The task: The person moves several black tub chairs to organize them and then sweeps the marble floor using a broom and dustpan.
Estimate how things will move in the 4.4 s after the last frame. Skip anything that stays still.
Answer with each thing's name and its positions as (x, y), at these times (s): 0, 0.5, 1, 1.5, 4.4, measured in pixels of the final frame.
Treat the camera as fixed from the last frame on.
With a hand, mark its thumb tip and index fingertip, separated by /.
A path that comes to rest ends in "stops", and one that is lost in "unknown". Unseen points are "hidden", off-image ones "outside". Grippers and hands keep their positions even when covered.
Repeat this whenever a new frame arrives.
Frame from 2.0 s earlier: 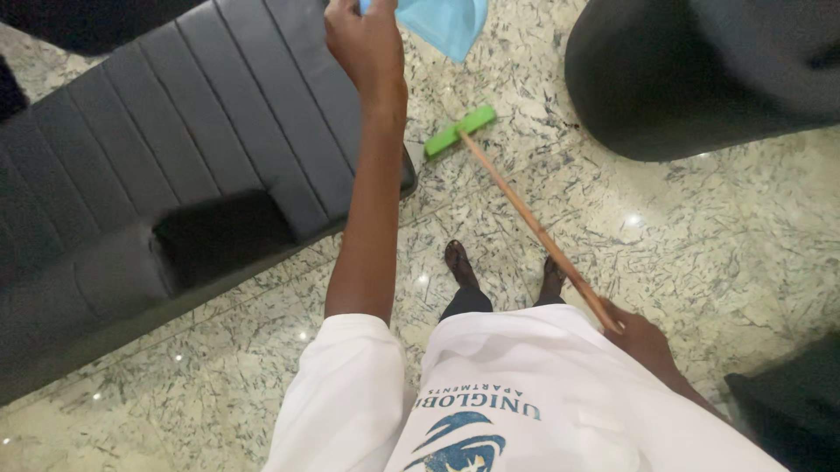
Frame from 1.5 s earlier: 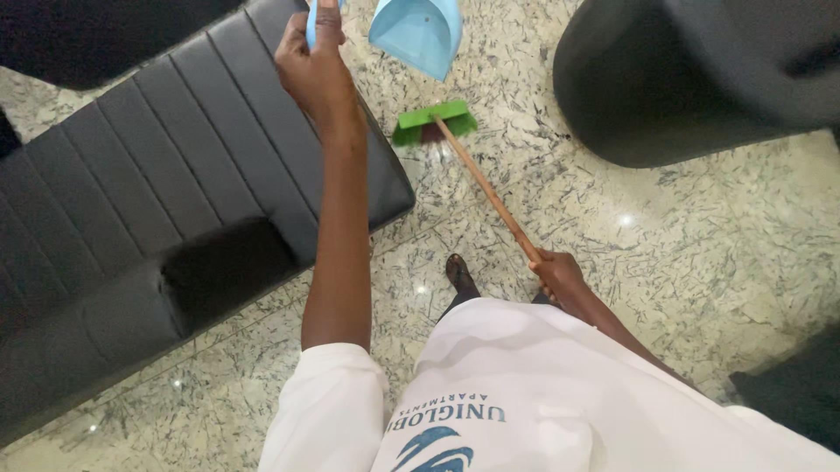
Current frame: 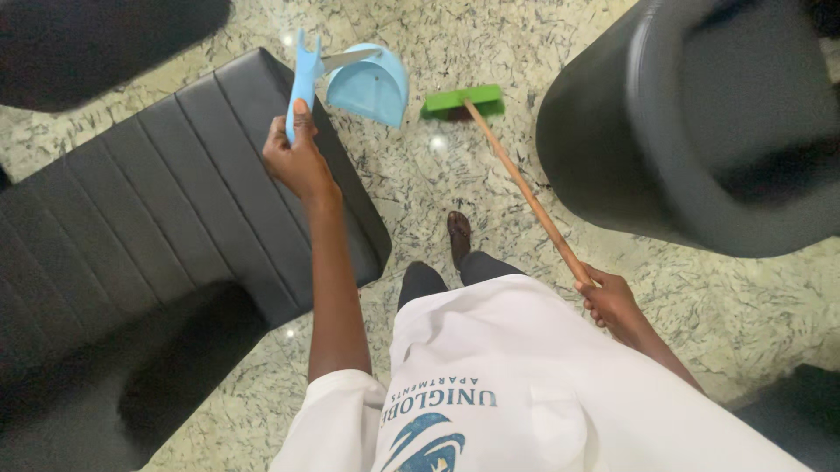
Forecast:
green broom with wooden handle: (514, 170) (527, 105) (401, 67) outside outside
light blue long-handled dustpan: (364, 81) (374, 126) (386, 136) (403, 89) (435, 55)
left hand: (297, 101)/(311, 129) (416, 177)/(396, 179) (469, 179)/(465, 165) (456, 151)/(445, 140) (467, 48)/(453, 65)
right hand: (576, 286)/(579, 265) (586, 225)/(585, 213) (454, 86)/(436, 95) outside outside

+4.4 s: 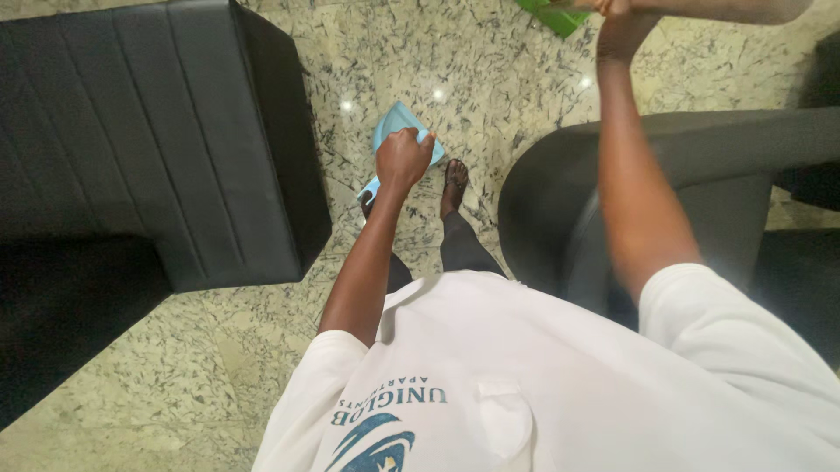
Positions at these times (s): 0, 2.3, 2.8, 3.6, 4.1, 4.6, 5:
green broom with wooden handle: (597, 5) hidden hidden (473, 229) (466, 261) (458, 256) (405, 287)
light blue long-handled dustpan: (400, 127) (365, 176) (351, 172) (336, 151) (332, 108) (279, 124) (244, 87)
left hand: (433, 136)/(417, 140) (352, 157)/(340, 173) (359, 155)/(352, 167) (295, 153)/(295, 167) (320, 194)/(311, 204) (258, 159)/(260, 179) (254, 155)/(261, 163)

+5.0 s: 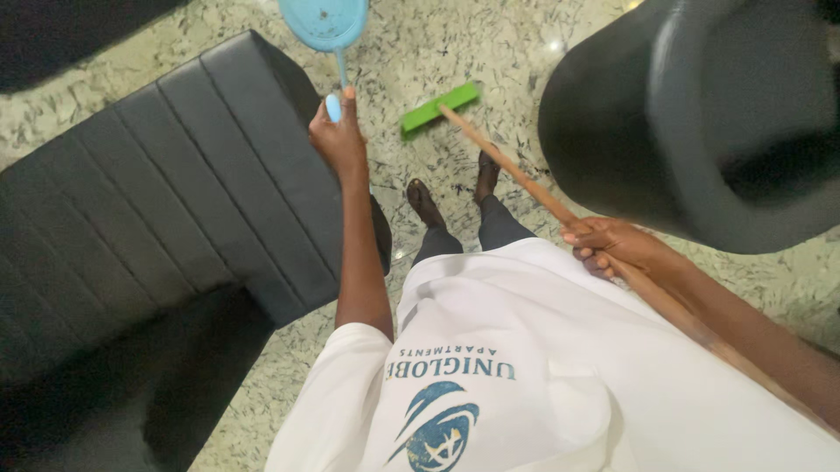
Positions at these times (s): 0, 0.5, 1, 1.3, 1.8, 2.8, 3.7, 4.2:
green broom with wooden handle: (522, 178) (511, 152) (523, 47) (551, 153) (549, 208) outside (509, 117) (544, 108)
light blue long-handled dustpan: (327, 24) (363, 31) (336, 12) (341, 13) (361, 55) (382, 65) (407, 96) (398, 77)
left hand: (350, 90)/(353, 106) (343, 88)/(345, 119) (344, 91)/(347, 122) (337, 98)/(341, 122) (344, 100)/(344, 128) (367, 7)/(350, 19) (377, 34)/(381, 34) outside
right hand: (568, 241)/(563, 238) (539, 167)/(530, 175) (541, 64)/(540, 69) (584, 197)/(566, 199) (575, 228)/(564, 229) outside (565, 128)/(535, 127) (619, 153)/(584, 143)

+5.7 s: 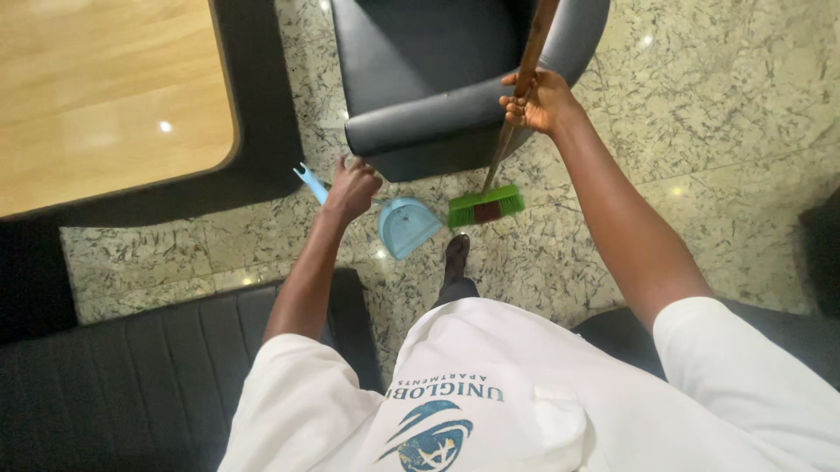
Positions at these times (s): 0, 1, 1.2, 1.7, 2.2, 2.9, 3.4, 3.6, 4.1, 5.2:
green broom with wooden handle: (507, 131) (514, 110) (580, 252) stops
black tub chair: (755, 347) (755, 347) (755, 347) (755, 347) (755, 347) outside outside outside outside outside
left hand: (357, 180)/(362, 177) (358, 161)/(320, 164) (355, 142)/(314, 139) (557, 157)/(555, 138) (603, 347)/(617, 336) outside outside outside outside outside
right hand: (531, 69)/(510, 85) (553, 57)/(530, 73) (566, 91)/(555, 101) (701, 371)/(698, 367) outside outside outside outside outside outside

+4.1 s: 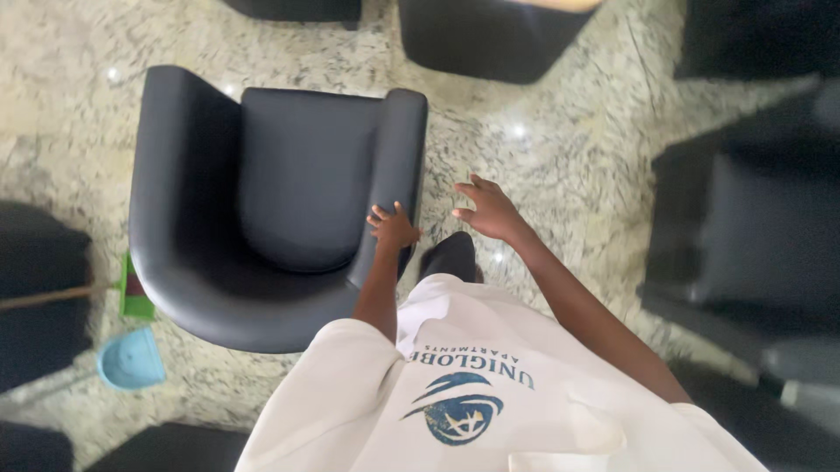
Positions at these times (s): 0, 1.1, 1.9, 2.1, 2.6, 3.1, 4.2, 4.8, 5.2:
black tub chair: (282, 210) (281, 199) (279, 190) (274, 192) (279, 215) (289, 229) (300, 332) (307, 362) (311, 350)
left hand: (422, 233)/(394, 201) (363, 138)/(350, 158) (372, 125)/(388, 169) (370, 128)/(393, 167) (386, 137)/(431, 145) (402, 149)/(431, 141) (410, 265)/(428, 252) (411, 296)/(430, 284) (375, 242)/(395, 266)
right hand: (456, 214)/(458, 185) (341, 52)/(311, 53) (227, 80)/(205, 97) (201, 89)/(169, 107) (168, 115)/(140, 122) (160, 127)/(155, 125) (171, 261)/(154, 261) (174, 305)/(151, 309) (229, 261)/(216, 296)

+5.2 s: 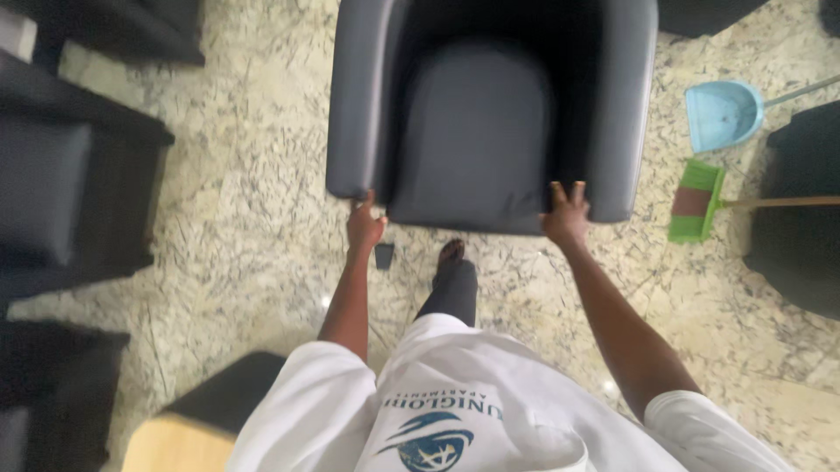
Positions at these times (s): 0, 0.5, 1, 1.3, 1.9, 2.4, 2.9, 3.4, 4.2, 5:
green broom with wooden handle: (761, 203) (761, 203) (761, 203) (761, 203) (761, 203) (761, 203) (761, 203) (761, 203) (761, 203) outside
black tub chair: (486, 105) (490, 79) stops
small black chair foot: (383, 256) (383, 256) (383, 256) (383, 256) (383, 247) (397, 275) (394, 241) (451, 143) (476, 141) (476, 141)
left hand: (380, 217)/(363, 188) (403, 316)/(386, 298) (400, 324)/(385, 313) (378, 318)/(364, 310) (394, 254)/(386, 243) (404, 258)/(403, 259) (403, 256)/(394, 253) (461, 165)/(449, 162) (564, 232)/(559, 230) outside
right hand: (543, 217)/(562, 180) (481, 289)/(486, 255) (403, 214)/(399, 186) (359, 180)/(347, 151) (337, 202)/(343, 186) (360, 196)/(360, 183) (367, 165)/(362, 157) (482, 163)/(465, 135) (782, 234)/(786, 222) outside

